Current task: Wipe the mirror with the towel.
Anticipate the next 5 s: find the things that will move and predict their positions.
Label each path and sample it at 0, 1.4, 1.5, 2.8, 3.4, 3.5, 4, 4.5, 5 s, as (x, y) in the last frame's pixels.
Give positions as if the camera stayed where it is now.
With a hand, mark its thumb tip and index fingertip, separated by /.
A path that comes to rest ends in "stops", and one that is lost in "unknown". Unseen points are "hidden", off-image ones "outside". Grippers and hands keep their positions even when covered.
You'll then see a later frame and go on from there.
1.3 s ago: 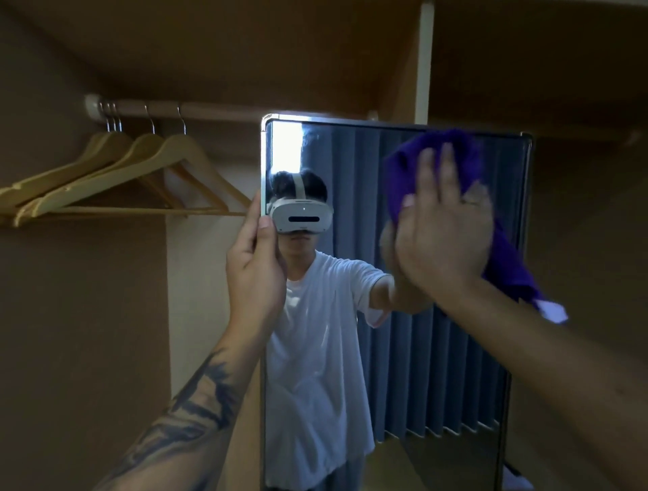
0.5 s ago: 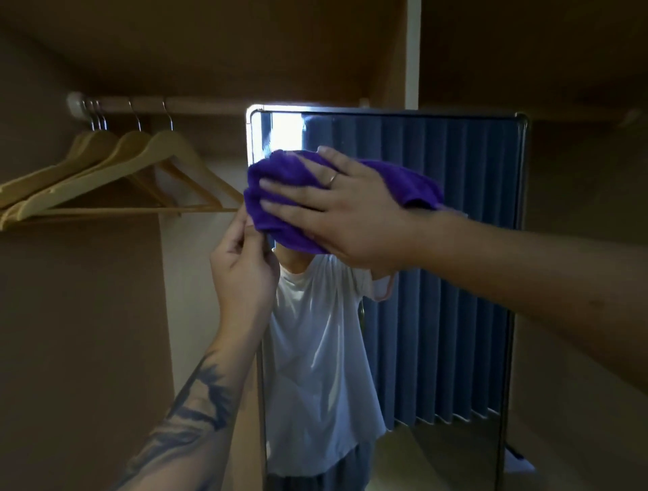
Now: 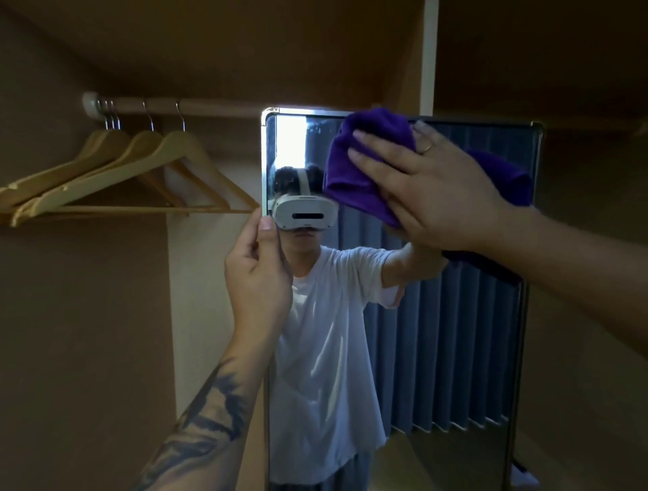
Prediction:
purple towel: (410, 177) (511, 200) (522, 199) (409, 217) (352, 179) (338, 207) (338, 248) (347, 279) (382, 260)
left hand: (264, 219)/(284, 211) (266, 222)/(283, 234) (266, 223)/(283, 235) (265, 223)/(283, 220) (262, 232)/(279, 213) (264, 235)/(279, 217) (263, 253)/(282, 237) (260, 256)/(284, 254) (261, 255)/(281, 269)
right hand: (376, 199)/(357, 145) (474, 201)/(463, 153) (492, 185)/(496, 132) (380, 237)/(351, 189) (319, 194)/(300, 136) (313, 229)/(272, 188) (320, 271)/(286, 248) (329, 293)/(295, 281) (357, 268)/(329, 247)

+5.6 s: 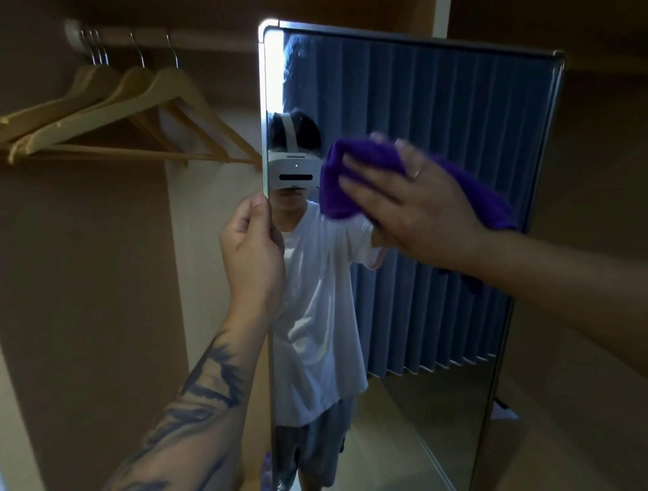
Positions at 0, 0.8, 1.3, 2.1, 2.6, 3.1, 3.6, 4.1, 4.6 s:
purple towel: (405, 192) (455, 195) (476, 237) (514, 211) (496, 273) (494, 291) (505, 260) (504, 282) (478, 293)
left hand: (261, 198)/(278, 218) (257, 194)/(271, 224) (258, 199)/(271, 227) (259, 205)/(270, 236) (268, 241)/(280, 267) (268, 247)/(287, 270) (268, 247)/(285, 274) (267, 243)/(285, 266) (269, 247)/(287, 272)
right hand: (371, 203)/(352, 168) (417, 214)/(401, 171) (442, 249)/(419, 232) (478, 211)/(477, 166) (465, 276)/(447, 245) (447, 309)/(426, 290) (480, 275)/(470, 226) (478, 290)/(479, 236) (447, 302)/(428, 279)

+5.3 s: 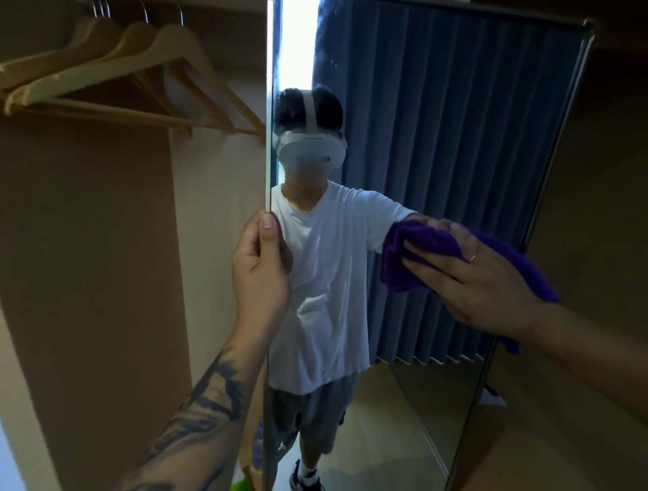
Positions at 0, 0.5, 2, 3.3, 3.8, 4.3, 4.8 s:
purple towel: (456, 265) (424, 277) (365, 262) (346, 291) (342, 292) (351, 289) (344, 304)
left hand: (266, 215)/(281, 242) (269, 216)/(287, 238) (269, 230)/(285, 218) (267, 241)/(273, 231) (270, 262)/(275, 252) (263, 287)/(275, 275) (266, 291)/(282, 284)
right hand: (433, 273)/(410, 247) (405, 288)/(375, 273) (349, 268)/(319, 246) (319, 309)/(292, 306) (316, 298)/(291, 287) (330, 291)/(305, 273) (323, 305)/(303, 280)

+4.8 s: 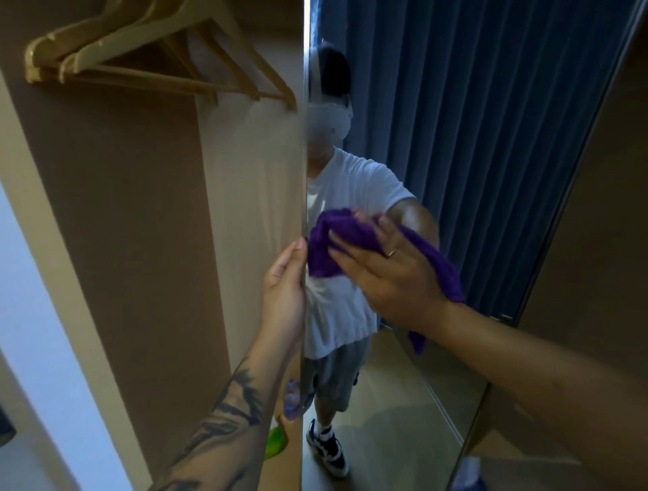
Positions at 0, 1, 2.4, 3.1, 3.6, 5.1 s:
purple towel: (377, 258) (408, 297) (483, 282) (468, 310) (488, 296) (480, 321)
left hand: (303, 246)/(318, 240) (306, 247)/(308, 240) (304, 243)/(321, 245) (303, 290)/(324, 288) (301, 290)/(319, 292) (306, 294)/(324, 310)
right hand: (357, 260)/(338, 236) (389, 305)/(363, 298) (457, 292)/(436, 267) (445, 318)/(422, 298) (468, 304)/(446, 282) (451, 329)/(444, 296)

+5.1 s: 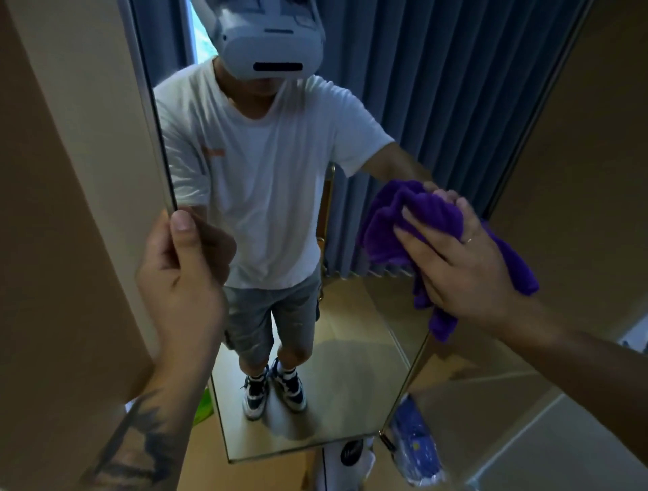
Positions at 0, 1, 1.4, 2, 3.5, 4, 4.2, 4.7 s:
purple towel: (437, 243) (390, 226) (329, 254) (305, 295) (292, 314) (291, 318) (293, 322) (328, 320)
left hand: (177, 219)/(212, 243) (180, 219)/(211, 239) (179, 213)/(224, 207) (173, 213)/(213, 202) (192, 305)/(227, 314) (199, 310)/(222, 317) (187, 300)/(231, 312) (186, 330)/(218, 339)
right hand: (400, 257)/(391, 215) (362, 243)/(332, 220) (293, 292)/(270, 262) (257, 332)/(243, 318) (252, 343)/(233, 323) (256, 340)/(230, 317) (263, 339)/(230, 317) (304, 323)/(286, 289)

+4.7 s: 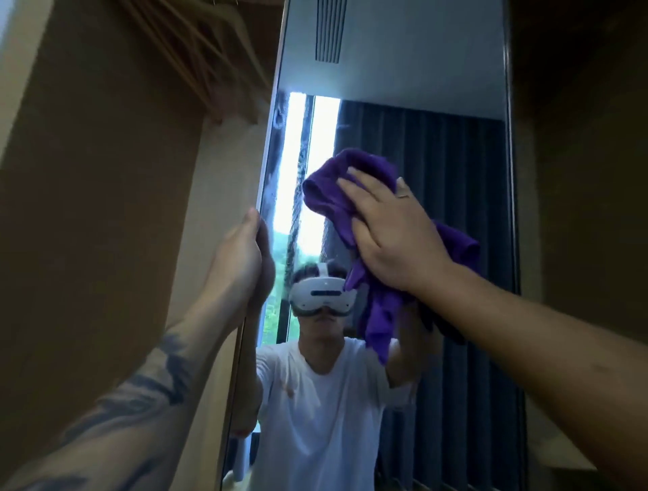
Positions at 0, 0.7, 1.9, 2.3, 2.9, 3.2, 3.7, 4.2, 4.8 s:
purple towel: (380, 228) (363, 243) (427, 252) (441, 277) (413, 336) (428, 309) (438, 337) (436, 291) (355, 325)
left hand: (250, 207)/(272, 230) (246, 205)/(277, 237) (254, 211)/(278, 232) (254, 211)/(269, 225) (265, 216)/(280, 227) (277, 225)/(276, 236) (276, 223)/(272, 240) (271, 226)/(278, 231) (256, 226)/(267, 221)
right hand: (355, 219)/(340, 181) (344, 235)/(322, 196) (419, 233)/(403, 195) (429, 266)/(410, 223) (393, 334)/(367, 292) (416, 304)/(399, 259) (416, 342)/(389, 306) (403, 285)/(391, 256) (335, 337)/(303, 311)

